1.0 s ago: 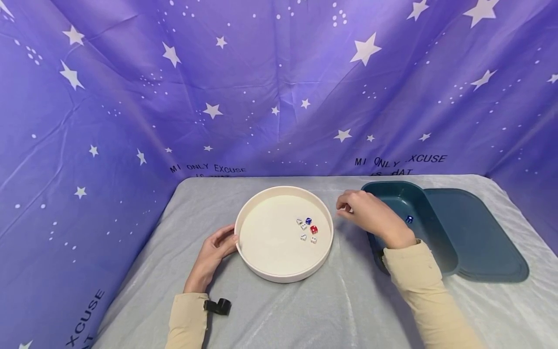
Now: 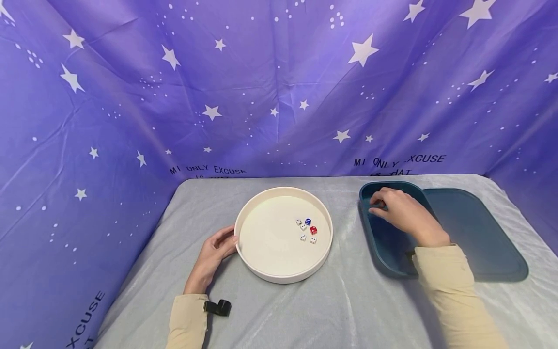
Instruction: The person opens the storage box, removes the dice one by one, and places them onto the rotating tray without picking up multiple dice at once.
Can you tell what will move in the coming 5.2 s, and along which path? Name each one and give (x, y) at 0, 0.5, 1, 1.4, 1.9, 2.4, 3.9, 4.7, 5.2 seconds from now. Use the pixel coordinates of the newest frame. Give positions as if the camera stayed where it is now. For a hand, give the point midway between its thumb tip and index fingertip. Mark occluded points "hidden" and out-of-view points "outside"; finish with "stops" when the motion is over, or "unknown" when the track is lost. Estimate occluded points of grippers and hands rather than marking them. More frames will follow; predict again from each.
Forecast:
blue die: hidden hidden hidden hidden hidden hidden hidden (363, 206) (343, 211)
right hand: (374, 210) (384, 211) (393, 211) (398, 214) (400, 218) (406, 221) (387, 210) (361, 210) (341, 215)

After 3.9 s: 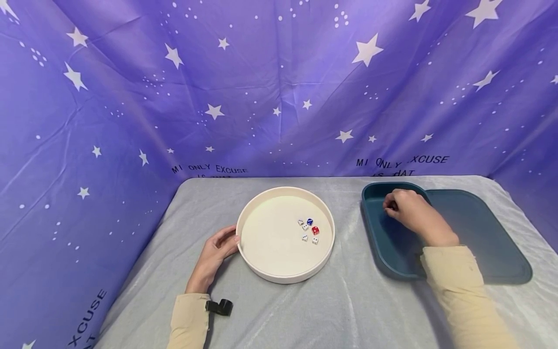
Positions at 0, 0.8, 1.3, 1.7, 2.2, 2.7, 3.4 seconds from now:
blue die: hidden (366, 206) (346, 211) (325, 216) (303, 226) (293, 234) (293, 234)
right hand: (390, 211) (364, 211) (344, 215) (324, 221) (303, 231) stops

